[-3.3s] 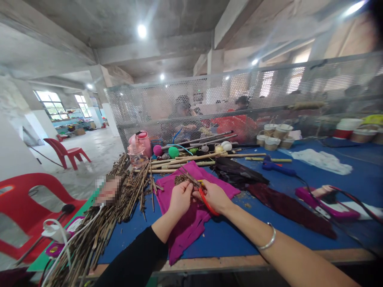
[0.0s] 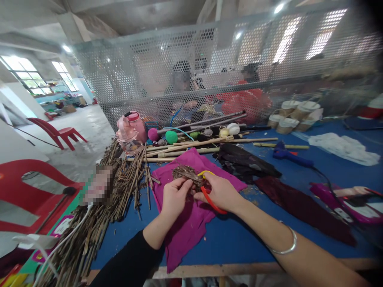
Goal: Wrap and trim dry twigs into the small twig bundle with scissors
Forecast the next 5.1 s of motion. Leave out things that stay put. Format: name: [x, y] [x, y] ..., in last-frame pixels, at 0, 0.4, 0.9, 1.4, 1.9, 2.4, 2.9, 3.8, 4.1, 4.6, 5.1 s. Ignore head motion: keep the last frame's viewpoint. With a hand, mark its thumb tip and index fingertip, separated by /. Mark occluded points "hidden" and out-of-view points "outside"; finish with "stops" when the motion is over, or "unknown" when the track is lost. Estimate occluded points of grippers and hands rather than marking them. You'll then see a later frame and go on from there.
left hand: [193, 181]/[195, 183] [192, 182]/[194, 182] [196, 185]/[197, 187] [195, 184]/[195, 181] [195, 184]/[194, 184] [196, 184]/[193, 186] [196, 183]/[193, 183] [195, 183]/[197, 184] [196, 185]/[198, 183] [199, 186]/[200, 186] [196, 184]/[197, 181]

